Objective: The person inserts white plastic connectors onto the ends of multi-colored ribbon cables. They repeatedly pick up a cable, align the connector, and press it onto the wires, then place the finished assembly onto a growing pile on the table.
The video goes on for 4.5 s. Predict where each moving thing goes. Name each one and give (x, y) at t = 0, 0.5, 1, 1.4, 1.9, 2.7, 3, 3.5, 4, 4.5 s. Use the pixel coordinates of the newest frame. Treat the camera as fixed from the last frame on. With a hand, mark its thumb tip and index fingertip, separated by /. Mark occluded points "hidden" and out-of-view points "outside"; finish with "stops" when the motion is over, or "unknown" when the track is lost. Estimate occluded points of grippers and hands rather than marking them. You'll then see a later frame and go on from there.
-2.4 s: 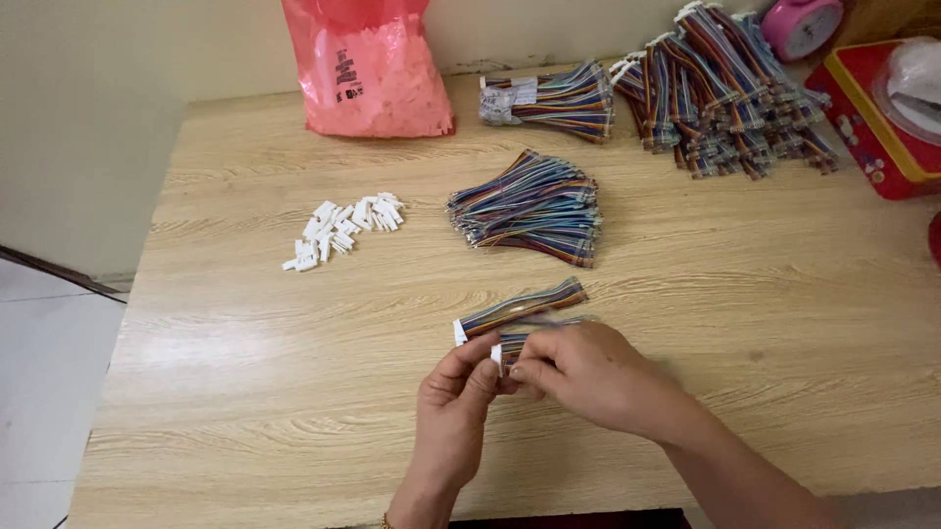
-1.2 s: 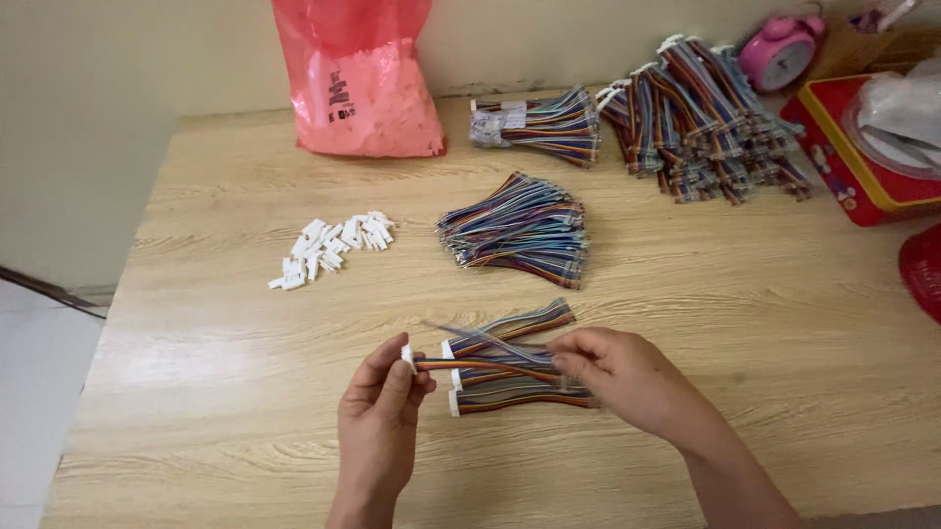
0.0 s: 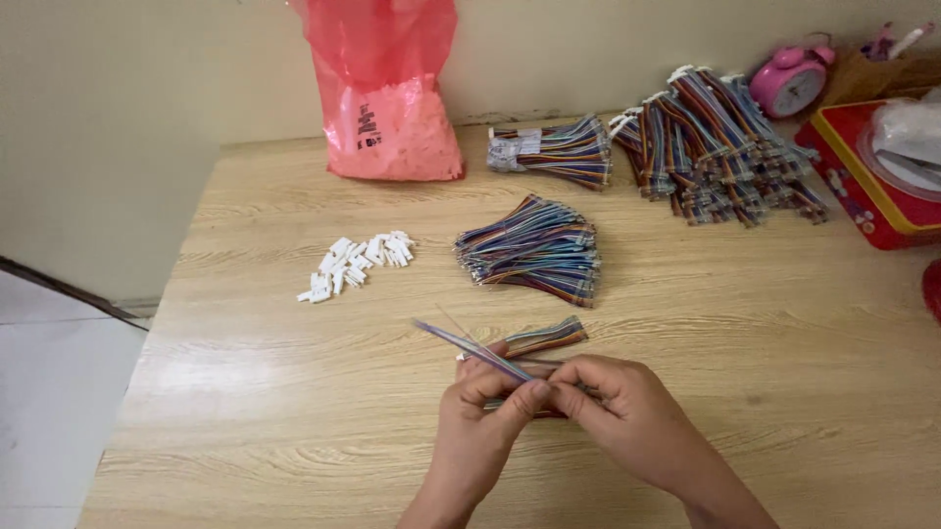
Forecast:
rainbow ribbon cable with white connector: (515, 376) (513, 380) (522, 379) (520, 380) (516, 386) (521, 389) (520, 390) (516, 398) (535, 414) (537, 409)
left hand: (544, 390)/(548, 387) (478, 371)/(490, 373) (470, 366)/(479, 384) (497, 382)/(504, 393) (497, 379)/(509, 377) (492, 384)/(506, 388) (486, 381)/(507, 392) (491, 383)/(510, 391) (467, 382)/(470, 361) (494, 400)/(506, 403)
right hand: (553, 392)/(553, 402) (581, 390)/(583, 408) (570, 369)/(569, 357) (510, 383)/(507, 379) (522, 389)/(531, 391) (530, 392)/(535, 401) (530, 394)/(539, 405) (515, 390)/(516, 400) (530, 389)/(534, 400) (531, 394)/(536, 403)

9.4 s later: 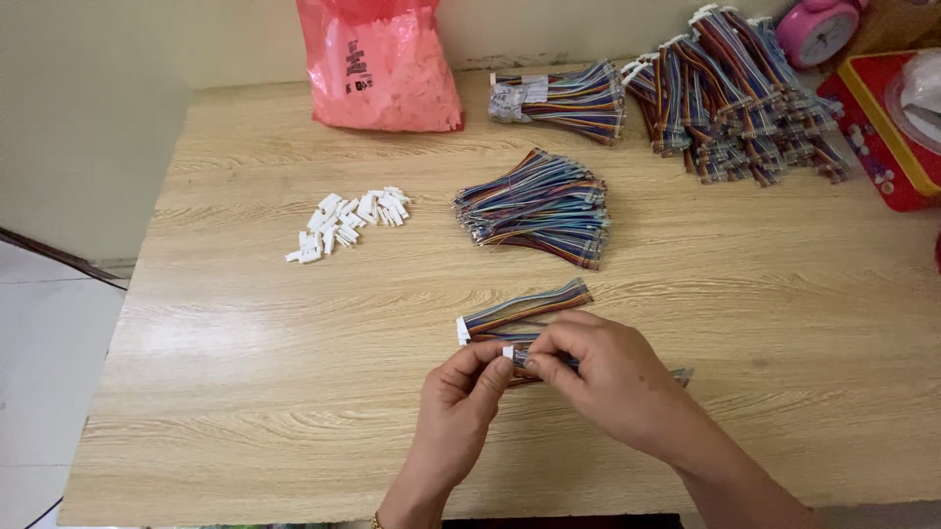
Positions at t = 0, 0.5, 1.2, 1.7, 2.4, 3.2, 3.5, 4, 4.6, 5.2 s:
rainbow ribbon cable with white connector: (532, 369) (541, 372) (539, 369) (534, 369) (524, 362) (531, 317) stops
rainbow ribbon cable with loose wire ends: hidden hidden hidden hidden hidden (539, 203) (535, 195) (576, 104) (524, 189) (517, 307)
left hand: (508, 362)/(518, 356) (503, 361)/(514, 358) (513, 366)/(522, 362) (508, 364)/(517, 360) (497, 365)/(506, 354) (472, 339)/(456, 318) (471, 340)/(464, 320) (479, 347)/(474, 323) (515, 343)/(511, 319) (581, 346)/(585, 298)
right hand: (534, 363)/(543, 358) (536, 356)/(544, 358) (533, 361)/(545, 356) (526, 362)/(536, 356) (515, 358)/(522, 358) (587, 186)/(611, 165) (582, 174)/(601, 162) (622, 77)/(635, 68) (622, 136)/(623, 129) (631, 286)/(639, 263)

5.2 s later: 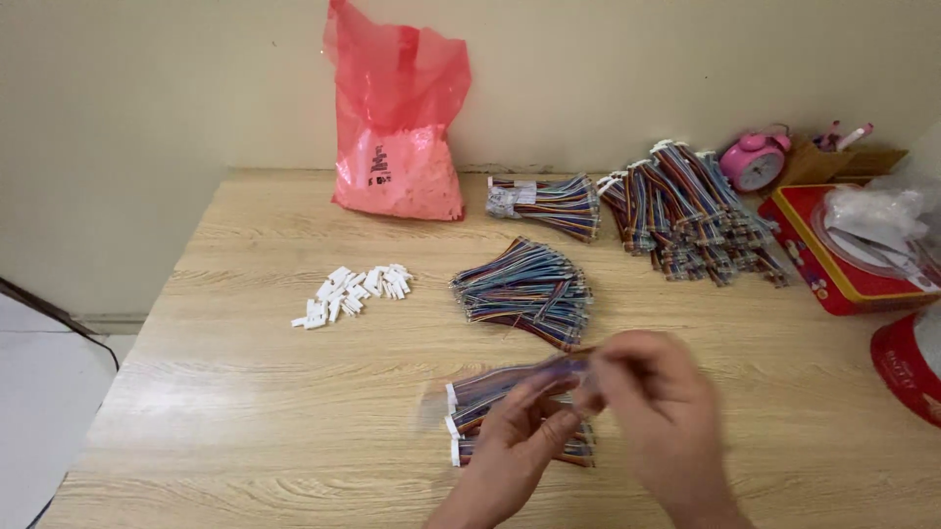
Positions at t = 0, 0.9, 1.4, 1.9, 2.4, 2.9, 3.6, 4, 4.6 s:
rainbow ribbon cable with loose wire ends: (522, 378) (476, 366) (488, 364) (463, 382) (496, 378) (487, 364) (503, 358) (497, 362) (489, 361)
left hand: (575, 417)/(578, 374) (530, 405)/(532, 387) (537, 397)/(538, 366) (506, 383)/(511, 382) (413, 355)/(437, 356) (534, 380)/(542, 373) (514, 382)/(526, 364) (523, 383)/(533, 390) (536, 393)/(544, 395)
right hand: (620, 365)/(627, 347) (544, 396)/(540, 403) (559, 381)/(549, 390) (535, 403)/(537, 410) (569, 381)/(560, 396) (562, 391)/(558, 401) (583, 371)/(578, 382) (574, 387)/(570, 386) (557, 387)/(562, 386)

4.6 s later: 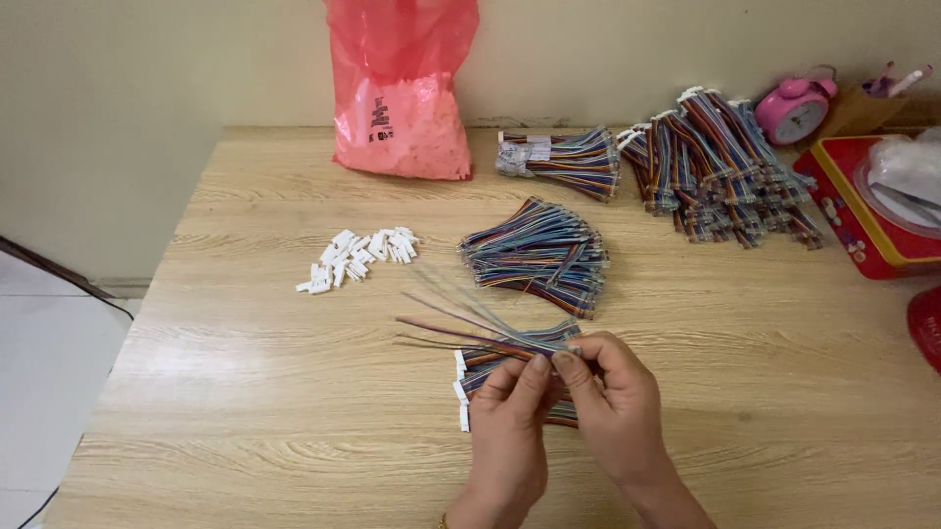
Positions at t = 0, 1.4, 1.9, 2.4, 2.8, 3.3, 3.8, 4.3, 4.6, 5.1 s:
rainbow ribbon cable with loose wire ends: (488, 331) (517, 345) (544, 338) (560, 343) (566, 342) (560, 338) (528, 321) (508, 302) (544, 310) (548, 318)
left hand: (537, 362)/(545, 364) (491, 339)/(508, 339) (479, 326)/(495, 328) (510, 341)/(523, 334) (514, 350)/(527, 335) (497, 345)/(515, 343) (479, 320)/(497, 316) (452, 297)/(464, 293) (295, 269)/(293, 259) (303, 280)/(301, 276)
right hand: (559, 356)/(563, 355) (593, 355)/(590, 364) (611, 350)/(606, 363) (534, 351)/(527, 335) (534, 364)/(524, 358) (528, 361)/(524, 367) (516, 339)/(514, 345) (493, 319)/(490, 327) (521, 310)/(523, 320) (516, 317)/(513, 332)

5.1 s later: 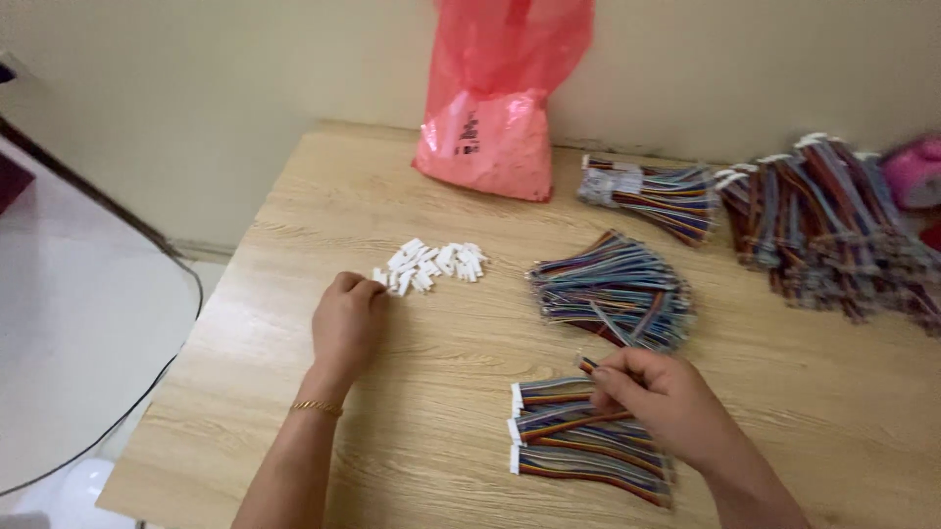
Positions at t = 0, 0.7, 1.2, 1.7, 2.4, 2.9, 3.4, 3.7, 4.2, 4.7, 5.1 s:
rainbow ribbon cable with loose wire ends: (640, 379) (705, 460) (716, 477) (728, 487) (734, 489) (735, 489) (732, 486) (732, 488) (727, 483) (727, 483) (737, 485)
white plastic connector: (376, 288) (577, 406) (583, 420) stops
left hand: (380, 293)/(378, 289) (572, 417)/(586, 391) (578, 433)/(593, 405) (579, 436)/(592, 411) (578, 437)/(590, 413) (585, 441)/(594, 416) (585, 440)/(592, 415) (583, 441)/(591, 414) (590, 448)/(596, 416) stops
right hand: (604, 372)/(596, 386) (637, 454)/(639, 469) (638, 476)/(642, 480) (640, 478)/(646, 480) (641, 482)/(643, 476) (640, 482)/(647, 483) (639, 472)/(645, 472) (633, 475)/(638, 470) (642, 481)/(643, 475) stops

